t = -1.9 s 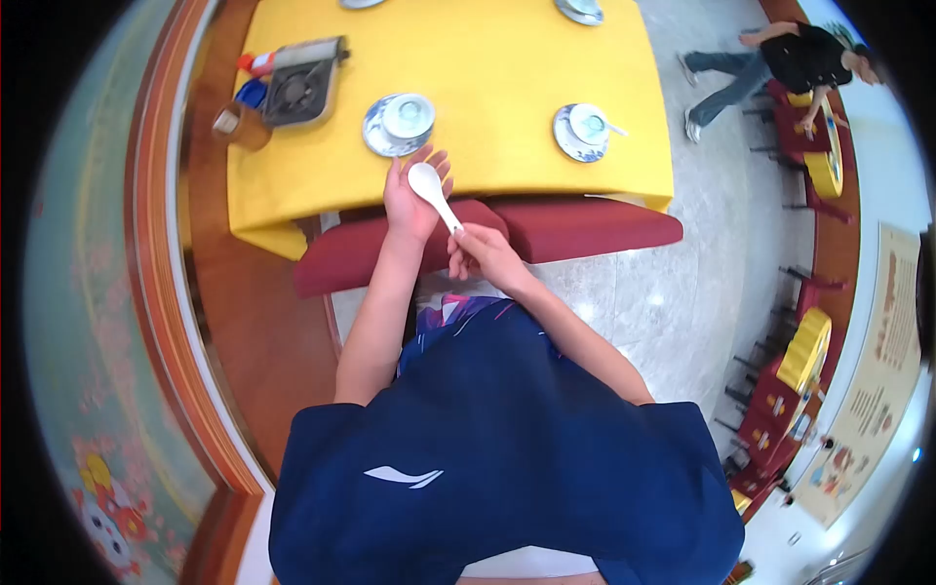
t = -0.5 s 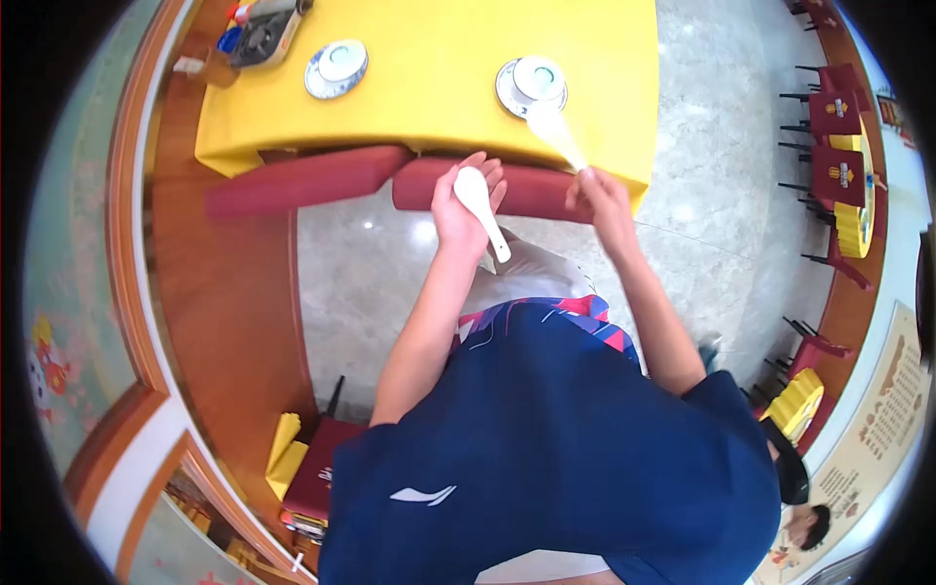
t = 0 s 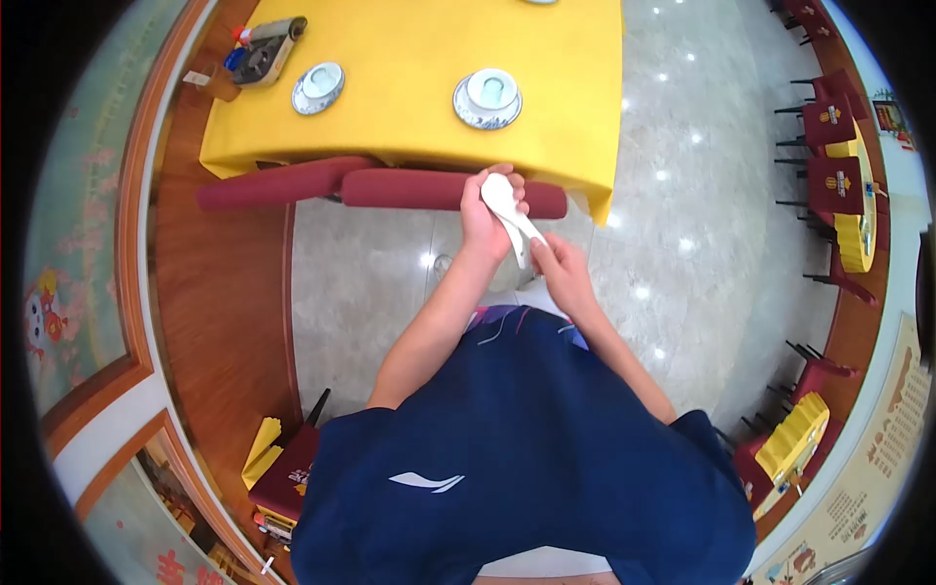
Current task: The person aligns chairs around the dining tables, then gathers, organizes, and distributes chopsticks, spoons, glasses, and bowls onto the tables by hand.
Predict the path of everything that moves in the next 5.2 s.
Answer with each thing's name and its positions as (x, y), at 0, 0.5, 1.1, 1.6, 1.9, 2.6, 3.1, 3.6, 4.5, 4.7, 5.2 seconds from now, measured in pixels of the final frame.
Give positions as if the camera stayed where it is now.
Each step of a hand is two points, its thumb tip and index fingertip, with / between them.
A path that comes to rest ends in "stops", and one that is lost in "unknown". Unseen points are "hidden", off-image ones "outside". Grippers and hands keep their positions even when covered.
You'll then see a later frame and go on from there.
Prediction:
white ceramic spoon: (509, 224) (669, 219) (697, 142) (701, 74) (706, 48) outside outside outside outside outside outside
white ceramic spoon: (509, 208) (670, 216) (699, 138) (702, 70) (706, 45) outside outside outside hidden hidden hidden
left hand: (484, 175)/(506, 169) (659, 177)/(668, 187) (685, 112)/(694, 120) (686, 53)/(695, 60) (686, 28)/(693, 33) outside (626, 1)/outside outside outside outside outside
right hand: (537, 242)/(534, 263) (679, 249)/(671, 264) (710, 171)/(704, 182) (721, 97)/(718, 106) (725, 65)/(725, 74) outside outside outside outside outside outside

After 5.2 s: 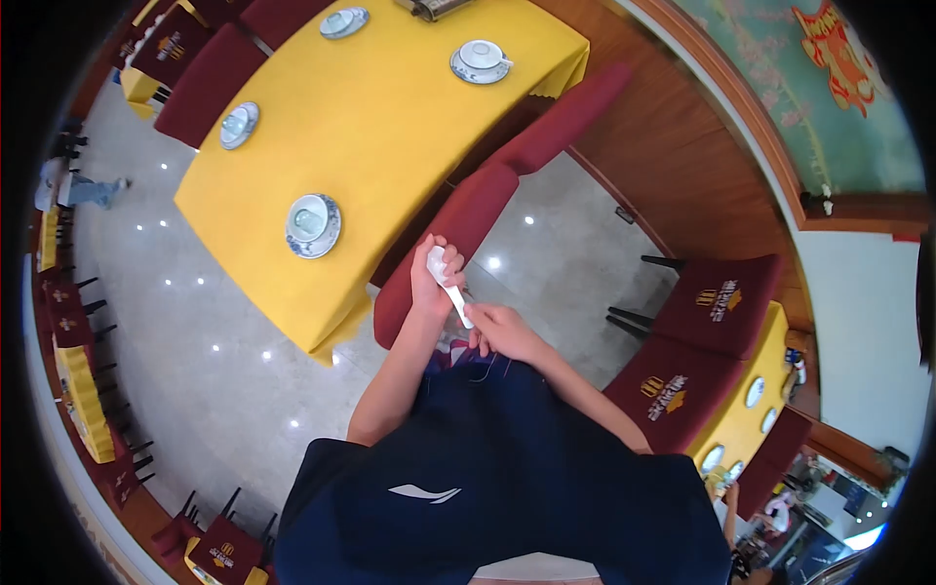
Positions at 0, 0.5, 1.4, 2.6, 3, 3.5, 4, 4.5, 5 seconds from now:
white ceramic spoon: (450, 287) (436, 210) (510, 144) hidden hidden hidden hidden hidden hidden
white ceramic spoon: (450, 287) (437, 217) (507, 156) hidden hidden hidden hidden hidden hidden
white ceramic spoon: (496, 60) (496, 60) (507, 39) (372, 514) (313, 556) (293, 569) (240, 565) (197, 551) (182, 551)
left hand: (429, 237)/(440, 244) (404, 172)/(416, 178) (459, 130)/(473, 132) (354, 531)/(354, 526) (310, 570)/(308, 565) (295, 579)/(293, 578) (235, 573)/(235, 571) (195, 557)/(195, 554) (181, 555)/(181, 553)
right hand: (467, 308)/(466, 328) (517, 77)/(524, 87) (535, 42)/(537, 51) (380, 514)/(382, 508) (311, 553)/(309, 551) (288, 569)/(288, 566) (243, 565)/(241, 559) (194, 551)/(194, 545) (179, 550)/(178, 545)

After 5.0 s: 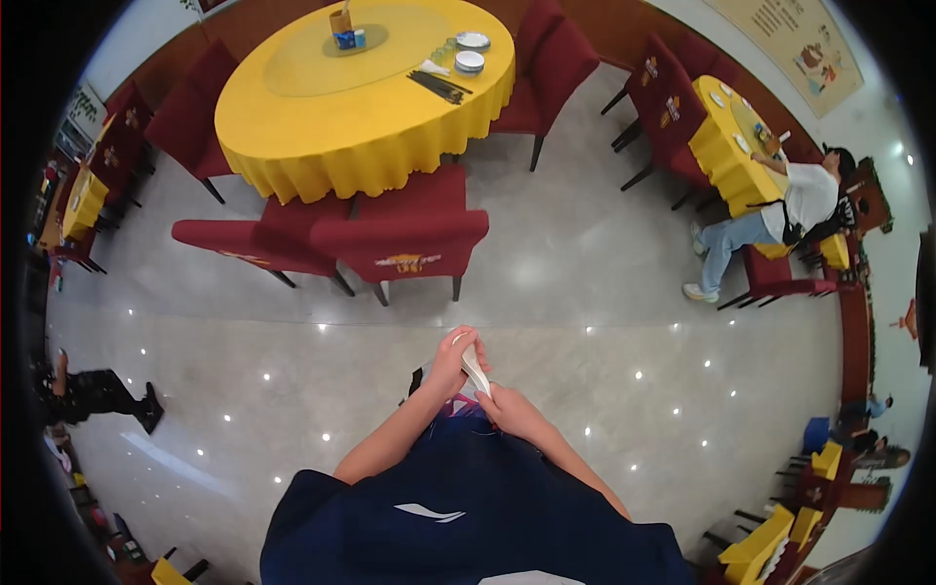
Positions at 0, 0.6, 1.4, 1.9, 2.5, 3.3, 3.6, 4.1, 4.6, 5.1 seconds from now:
white ceramic spoon: (474, 370) (526, 182) (474, 92) (427, 77) stops
left hand: (474, 334)/(476, 334) (531, 160)/(528, 160) (468, 74)/(467, 76) (428, 67)/(424, 76) (426, 65)/(429, 70) (429, 67)/(428, 73) (432, 66)/(428, 72) (428, 74)/(430, 84) (483, 121)/(483, 125) outside
right hand: (479, 394)/(488, 404) (543, 186)/(549, 200) (486, 88)/(492, 87) (434, 73)/(442, 74) (429, 68)/(438, 70) (431, 67)/(434, 71) (436, 53)/(440, 55) (506, 65)/(511, 69) (556, 113)/(560, 116) (524, 127)/(527, 131)

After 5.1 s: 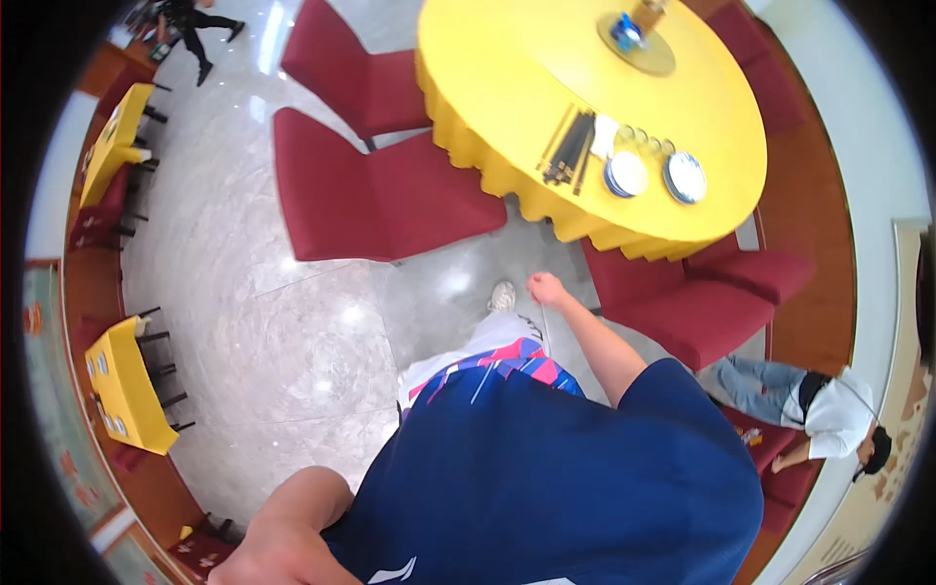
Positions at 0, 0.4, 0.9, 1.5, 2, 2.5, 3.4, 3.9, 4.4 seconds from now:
right hand: (527, 283)/(527, 289) (445, 367)/(450, 368) (314, 358)/(319, 357) (183, 381)/(187, 379) (173, 425)/(177, 423) (159, 439)/(163, 438) (128, 441)/(129, 439) (115, 433)/(111, 427) (112, 428)/(110, 423)

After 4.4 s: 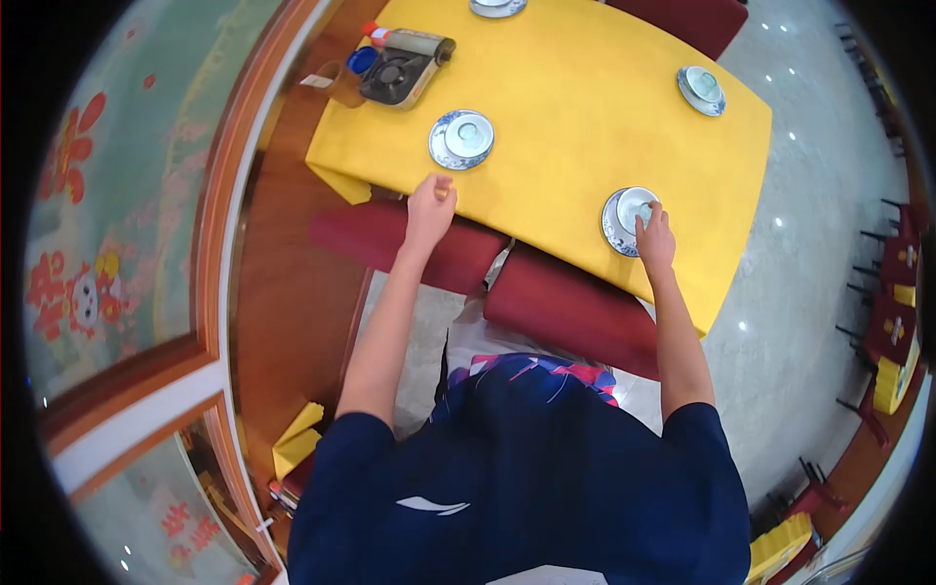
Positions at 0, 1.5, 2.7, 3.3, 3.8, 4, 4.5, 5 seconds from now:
clear drinking glass: (468, 133) (653, 330) (764, 164) (747, 124) (775, 94) (785, 83) (805, 59) outside
clear drinking glass: (642, 212) (709, 472) (828, 329) (862, 202) (848, 118) (829, 85) outside outside
clear drinking glass: (703, 83) (703, 83) (703, 83) (703, 83) (703, 76) (704, 75) (784, 51) outside
left hand: (453, 189)/(446, 181) (660, 316)/(670, 329) (773, 151)/(767, 143) (756, 102)/(734, 85) (719, 78)/(700, 69) (719, 72)/(702, 70) (797, 48)/(783, 42) outside
right hand: (639, 219)/(653, 207) (731, 468)/(724, 466) (839, 310)/(837, 302) (869, 179)/(864, 176) (846, 93)/(841, 92) (824, 61)/(819, 61) outside outside

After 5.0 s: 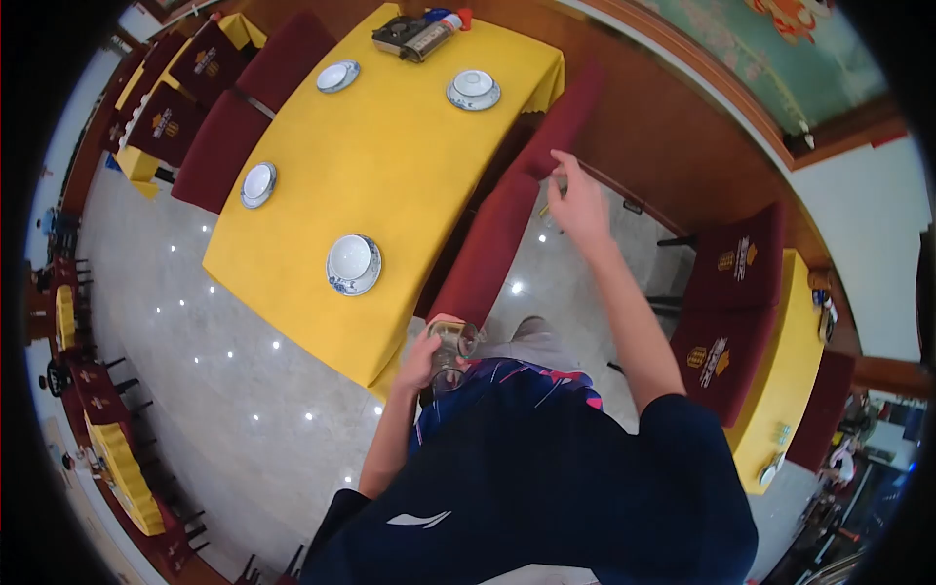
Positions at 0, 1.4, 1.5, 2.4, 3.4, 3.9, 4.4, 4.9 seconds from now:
clear drinking glass: (446, 376) (557, 257) (549, 292) (427, 575) outside outside outside outside
clear drinking glass: (557, 215) (494, 85) (490, 119) (370, 549) outside outside outside outside
clear drinking glass: (452, 338) (523, 266) (515, 299) (412, 569) outside outside outside outside
clear drinking glass: (472, 83) (461, 93) (453, 130) (376, 548) outside outside outside outside
left hand: (438, 334)/(459, 327) (502, 271)/(517, 253) (492, 311)/(507, 285) outside/(401, 571) outside outside outside outside
right hand: (557, 181)/(561, 154) (467, 67)/(455, 82) (459, 101)/(441, 120) (355, 559)/(368, 558) outside outside outside outside

